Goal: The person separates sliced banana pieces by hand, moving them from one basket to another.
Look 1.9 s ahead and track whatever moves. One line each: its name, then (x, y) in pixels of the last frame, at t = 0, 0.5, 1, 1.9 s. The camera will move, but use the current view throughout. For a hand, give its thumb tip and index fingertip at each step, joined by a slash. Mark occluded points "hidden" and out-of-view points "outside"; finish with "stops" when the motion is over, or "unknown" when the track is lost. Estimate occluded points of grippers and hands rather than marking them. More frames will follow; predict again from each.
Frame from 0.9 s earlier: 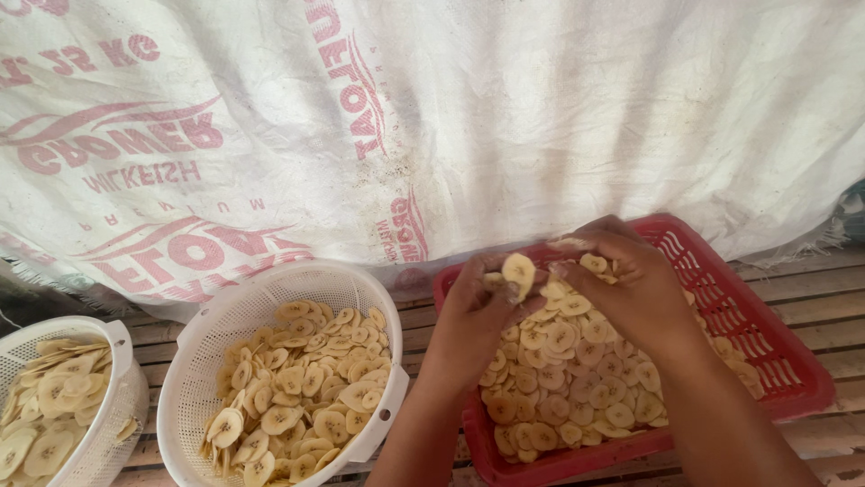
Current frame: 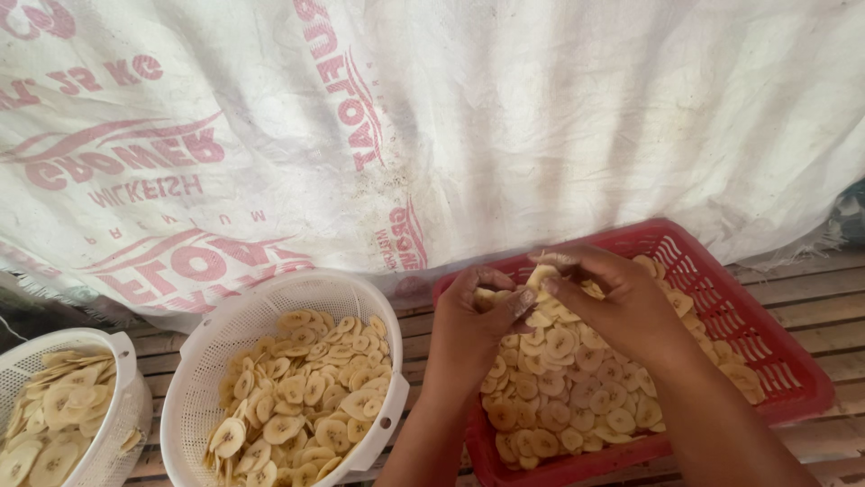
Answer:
left hand: (522, 289)/(514, 289) (484, 281)/(500, 247) (504, 285)/(503, 248) (518, 302)/(493, 238)
right hand: (551, 283)/(540, 255) (528, 302)/(522, 267) (554, 274)/(544, 258) (564, 277)/(561, 266)

